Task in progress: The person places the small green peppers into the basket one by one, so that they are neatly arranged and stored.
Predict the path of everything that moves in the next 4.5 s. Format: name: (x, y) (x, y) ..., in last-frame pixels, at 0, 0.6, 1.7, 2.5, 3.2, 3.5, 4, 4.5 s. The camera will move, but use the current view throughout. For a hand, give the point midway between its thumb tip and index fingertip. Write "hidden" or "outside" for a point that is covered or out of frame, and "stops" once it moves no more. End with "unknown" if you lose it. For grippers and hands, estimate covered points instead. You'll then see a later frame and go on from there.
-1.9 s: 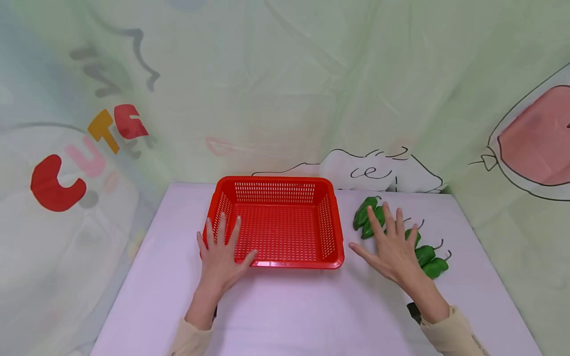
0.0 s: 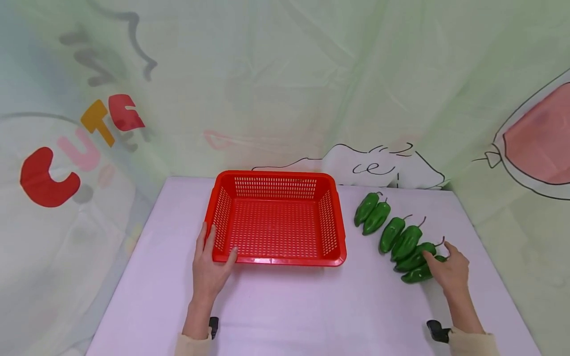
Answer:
small green pepper: (420, 273) (425, 274) (426, 252) (392, 236) (348, 216) (324, 210) (278, 211) (246, 214)
right hand: (450, 246) (450, 255) (447, 237) (410, 218) (365, 197) (341, 190) (290, 193) (256, 198)

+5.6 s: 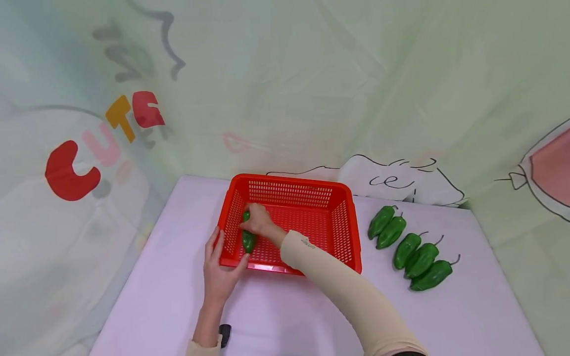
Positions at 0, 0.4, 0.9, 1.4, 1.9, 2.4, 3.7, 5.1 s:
right hand: (254, 218) (260, 216) (275, 209) (297, 201) (349, 194) (401, 207) (464, 245) (456, 255)

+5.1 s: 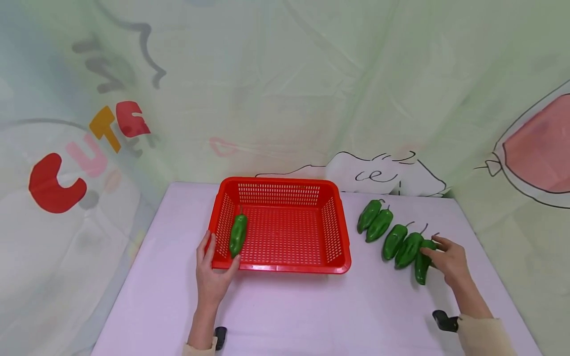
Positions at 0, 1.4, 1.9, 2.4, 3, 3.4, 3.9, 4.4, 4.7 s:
small green pepper: (424, 261) (345, 212) (308, 212) (278, 220) (264, 223) (263, 229) (259, 232) stops
right hand: (441, 243) (361, 190) (321, 191) (291, 200) (276, 206) (274, 213) (270, 218) (280, 206) (292, 198)

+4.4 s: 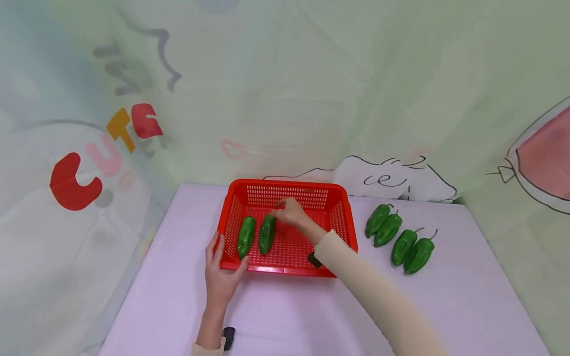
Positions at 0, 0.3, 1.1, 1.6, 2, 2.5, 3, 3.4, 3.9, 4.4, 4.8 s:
right hand: (287, 208) (300, 200) (341, 194) (374, 195) (403, 203) (432, 215) (447, 227) (440, 236) (432, 243) stops

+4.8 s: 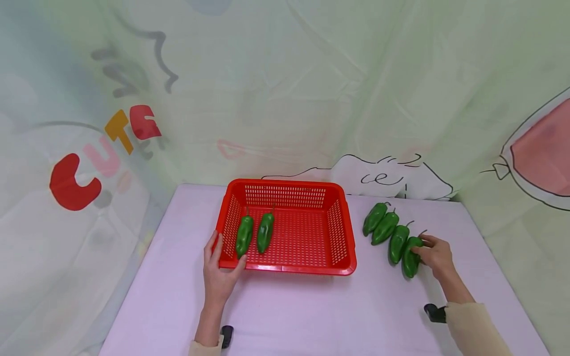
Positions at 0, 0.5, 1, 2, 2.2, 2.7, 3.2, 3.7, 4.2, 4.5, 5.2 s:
small green pepper: (411, 257) (411, 252) (405, 238) (348, 209) (334, 210) (301, 213) (286, 222) (282, 228) (278, 233) stops
right hand: (430, 243) (431, 239) (423, 223) (364, 193) (350, 194) (315, 197) (300, 207) (295, 215) (292, 215) (303, 208) (351, 186)

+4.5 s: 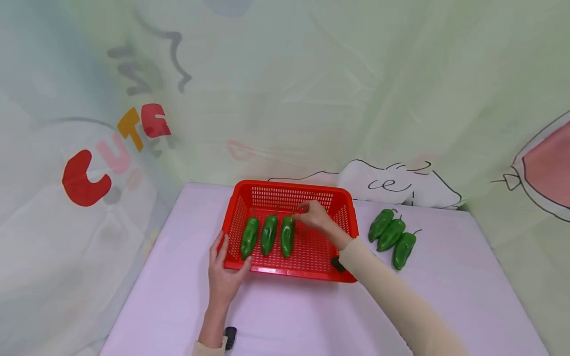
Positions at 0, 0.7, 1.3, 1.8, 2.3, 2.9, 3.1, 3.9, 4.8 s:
small green pepper: (403, 250) (403, 250) (403, 250) (403, 250) (410, 253) (409, 254) (412, 253) (396, 234) (334, 222)
right hand: (309, 212) (359, 191) (413, 208) (419, 222) (419, 233) (419, 234) (420, 232) (407, 206) (348, 195)

